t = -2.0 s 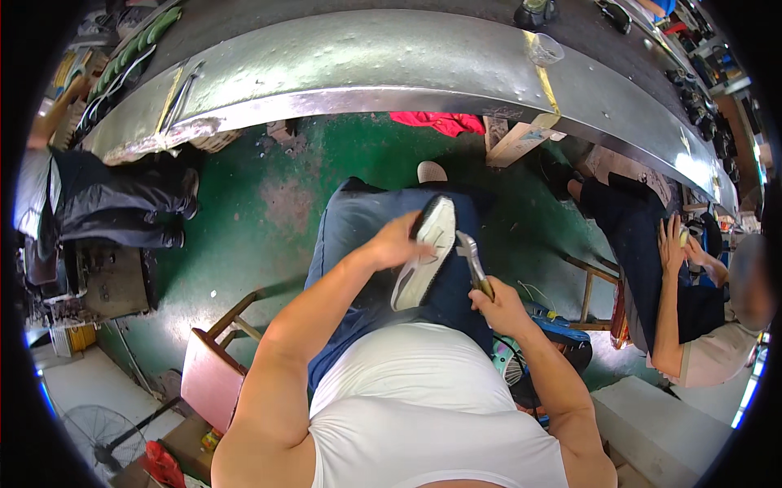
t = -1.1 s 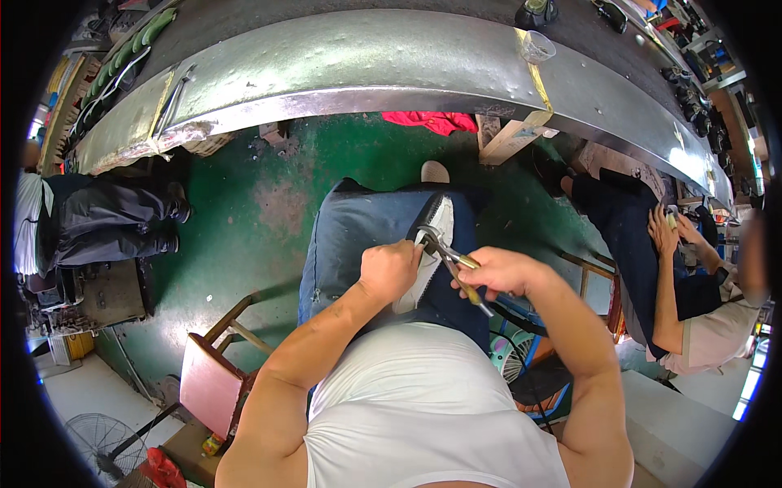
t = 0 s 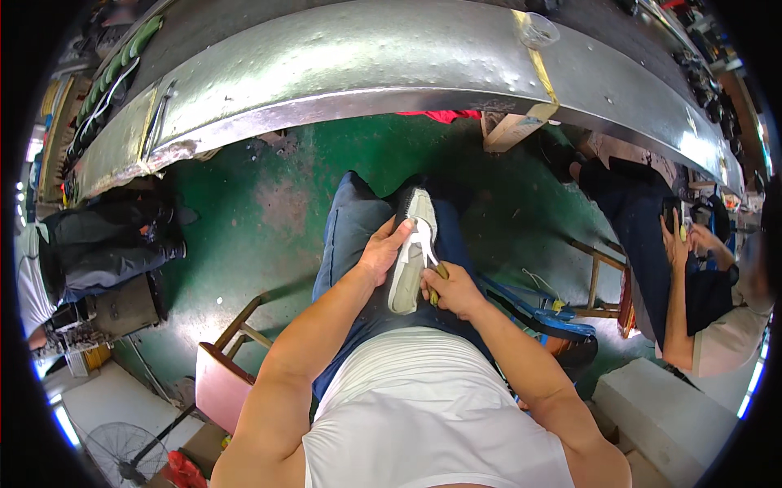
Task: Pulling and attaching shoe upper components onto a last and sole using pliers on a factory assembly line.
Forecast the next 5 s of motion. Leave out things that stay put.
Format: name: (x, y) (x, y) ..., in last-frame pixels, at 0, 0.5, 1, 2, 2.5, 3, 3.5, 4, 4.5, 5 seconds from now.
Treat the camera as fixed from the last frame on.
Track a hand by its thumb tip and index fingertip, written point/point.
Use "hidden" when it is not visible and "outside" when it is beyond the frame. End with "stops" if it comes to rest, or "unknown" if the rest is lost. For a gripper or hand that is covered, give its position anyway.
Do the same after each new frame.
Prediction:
metal lasting pliers: (429, 257) (473, 244) (451, 274) (441, 311) (443, 324) (446, 280) (455, 309) (460, 308) (488, 247) (596, 79)
black shoe on green last: (412, 250) (416, 254) (413, 255) (421, 258) (425, 257) (419, 251) (367, 151) (377, 103) outside outside
left hand: (410, 219)/(414, 218) (427, 224)/(420, 223) (434, 234)/(418, 226) (428, 263)/(410, 228) (420, 287)/(394, 238) (411, 295)/(387, 248) (320, 134)/(387, 129) (329, 76)/(394, 77) outside outside
right hand: (427, 270)/(428, 282) (478, 256)/(474, 270) (473, 294)/(469, 278) (471, 318)/(469, 306) (472, 327)/(473, 321) (457, 298)/(466, 303) (460, 329)/(474, 310) (466, 323)/(479, 307) (498, 274)/(495, 263) (597, 101)/(605, 86)

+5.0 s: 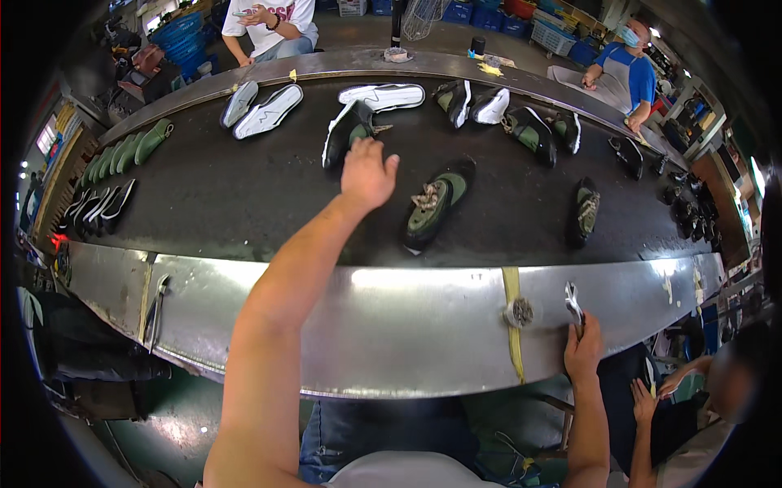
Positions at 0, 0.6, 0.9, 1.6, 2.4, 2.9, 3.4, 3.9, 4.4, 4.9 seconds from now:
metal lasting pliers: (574, 309) (578, 335) (570, 330) (550, 301) (554, 303) (551, 293) (558, 301) (456, 468) outside (389, 487)
black shoe on green last: (382, 96) (388, 97) (351, 104) (217, 305) stops
black shoe on green last: (347, 132) (347, 132) (347, 132) (347, 132) (364, 141) (340, 149) (370, 454) (393, 465) outside (351, 483)
left hand: (395, 157)/(380, 145) (368, 98)/(346, 80) (350, 110)/(320, 109) (220, 314)/(191, 271) (384, 183)/(346, 163) (325, 178)/(329, 173) (366, 471)/(348, 421) (419, 448)/(408, 416) (365, 484)/(355, 447) (348, 466)/(342, 438)
right hand: (570, 333)/(581, 316) (574, 344)/(585, 324) (569, 341)/(579, 322) (555, 322)/(567, 304) (555, 322)/(566, 303) (554, 313)/(565, 295) (555, 325)/(571, 309) (447, 486)/(445, 484) outside outside

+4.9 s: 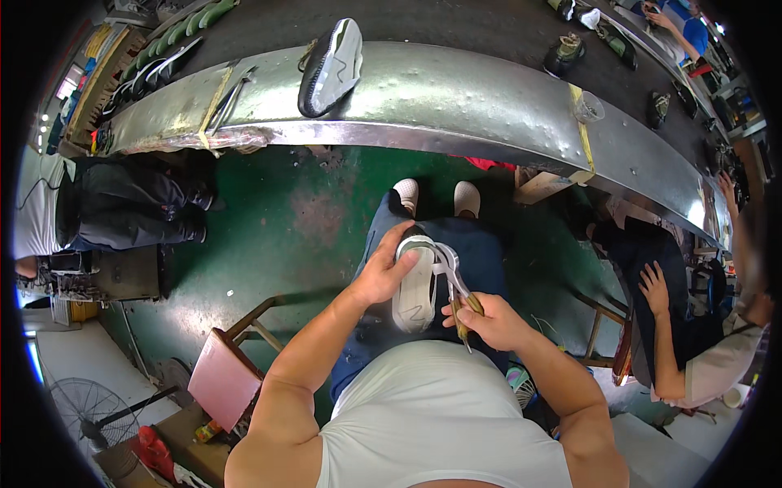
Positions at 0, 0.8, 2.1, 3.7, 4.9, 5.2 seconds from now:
metal lasting pliers: (457, 289) (468, 281) (443, 284) (491, 268) (458, 305) (459, 301)
black shoe on green last: (415, 281) (430, 279) (427, 281) (457, 286) (453, 282) (458, 279)
left hand: (417, 254)/(412, 224) (431, 255)/(428, 226) (424, 258)/(424, 227) (431, 295)/(452, 263) (419, 265)/(437, 271) (429, 261)/(434, 270)
right hand: (458, 309)/(449, 311) (464, 294)/(464, 305) (451, 312)/(459, 299) (475, 293)/(486, 281) (462, 324)/(469, 316) (466, 325)/(472, 321)

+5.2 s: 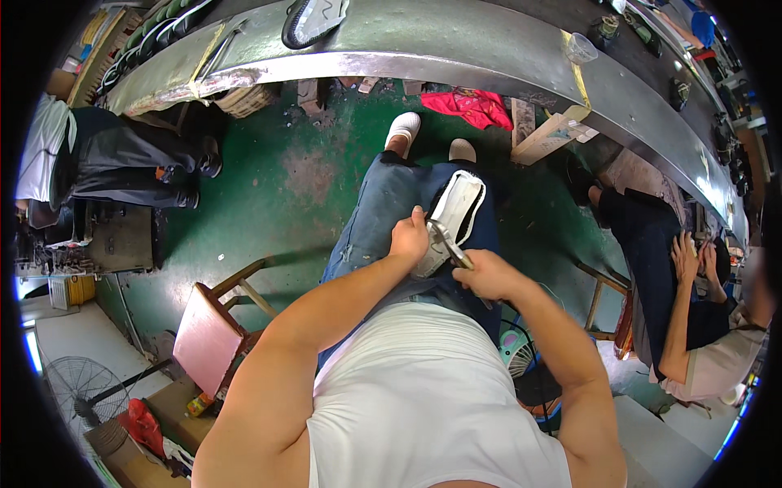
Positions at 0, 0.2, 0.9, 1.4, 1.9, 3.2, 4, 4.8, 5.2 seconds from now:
metal lasting pliers: (450, 246) (470, 224) (473, 220) (468, 203) (454, 226) (481, 248) (454, 236) (475, 210) (484, 246)
left hand: (418, 205)/(424, 218) (424, 206)/(425, 211) (439, 225)/(441, 197) (446, 238)/(453, 207) (430, 245)/(420, 223) (443, 227)/(443, 211) (441, 201)/(440, 195) (464, 215)/(441, 199) (465, 216)/(435, 203)
right hand: (457, 273)/(464, 270) (478, 247)/(485, 239) (482, 235)/(486, 227) (472, 218)/(484, 224) (462, 244)/(466, 255) (488, 277)/(490, 271) (451, 257)/(456, 263) (485, 223)/(491, 234) (492, 268)/(498, 272)

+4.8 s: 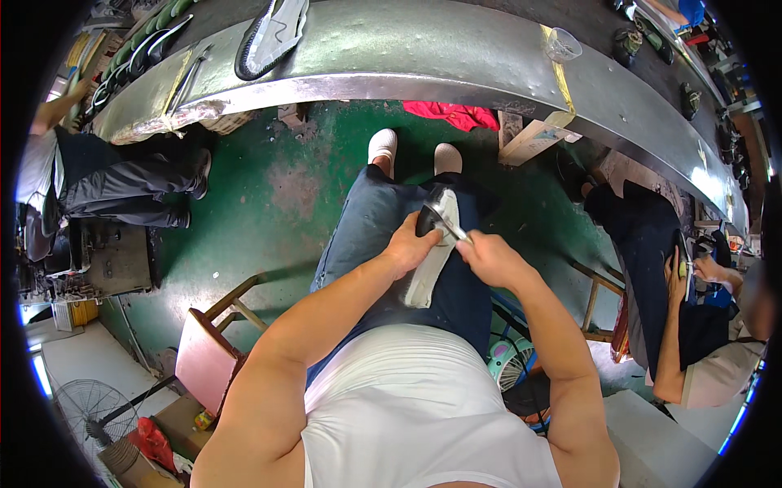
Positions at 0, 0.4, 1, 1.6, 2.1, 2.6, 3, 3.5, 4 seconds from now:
metal lasting pliers: (451, 227) (462, 264) (453, 289) (460, 263) (450, 233) (472, 247) (478, 249) (476, 244) (469, 244)
black shoe on green last: (271, 34) (271, 34) (271, 34) (271, 34) (271, 34) (271, 34) (271, 34) (265, 46) (300, 64)
black shoe on green last: (430, 246) (423, 246) (433, 250) (428, 250) (426, 247) (440, 32) outside outside outside
left hand: (440, 232)/(419, 214) (441, 234)/(412, 219) (431, 263)/(416, 222) (421, 283)/(400, 235) (422, 281)/(401, 232) (390, 80)/(395, 67) outside (289, 1)/(270, 5) (332, 4)/outside
right hand: (461, 241)/(470, 250) (471, 287)/(479, 290) (467, 309)/(473, 304) (472, 288)/(476, 296) (459, 245)/(468, 257) (474, 258)/(467, 269) (481, 259)/(471, 272) (482, 252)/(469, 266) (474, 254)/(464, 266)

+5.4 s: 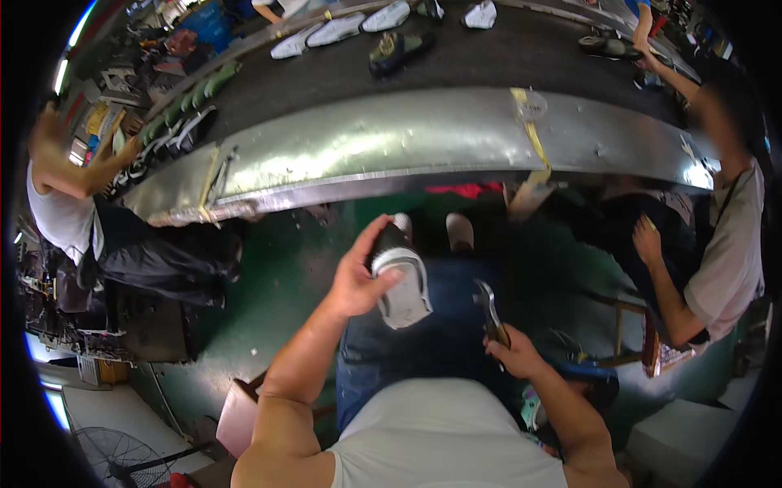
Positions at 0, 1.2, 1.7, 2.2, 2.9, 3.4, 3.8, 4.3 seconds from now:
metal lasting pliers: (492, 316) (447, 302) (443, 299) (469, 354) (449, 289) (482, 295) (485, 322) (473, 349)
black shoe on green last: (400, 276) (427, 315) (427, 315) (422, 309) (437, 326) (448, 318) (453, 320) (465, 318)
left hand: (399, 270)/(382, 216) (409, 291)/(405, 268) (408, 286)/(405, 265) (418, 316)/(397, 276) (441, 351)/(419, 310) (426, 315)/(430, 307) (427, 356)/(446, 315) (446, 363)/(432, 323)
right hand: (490, 342)/(486, 338) (448, 322)/(459, 328) (445, 313)/(449, 303) (477, 362)/(475, 348) (442, 313)/(443, 298) (459, 319)/(467, 309) (472, 337)/(474, 328) (486, 368)/(484, 352)

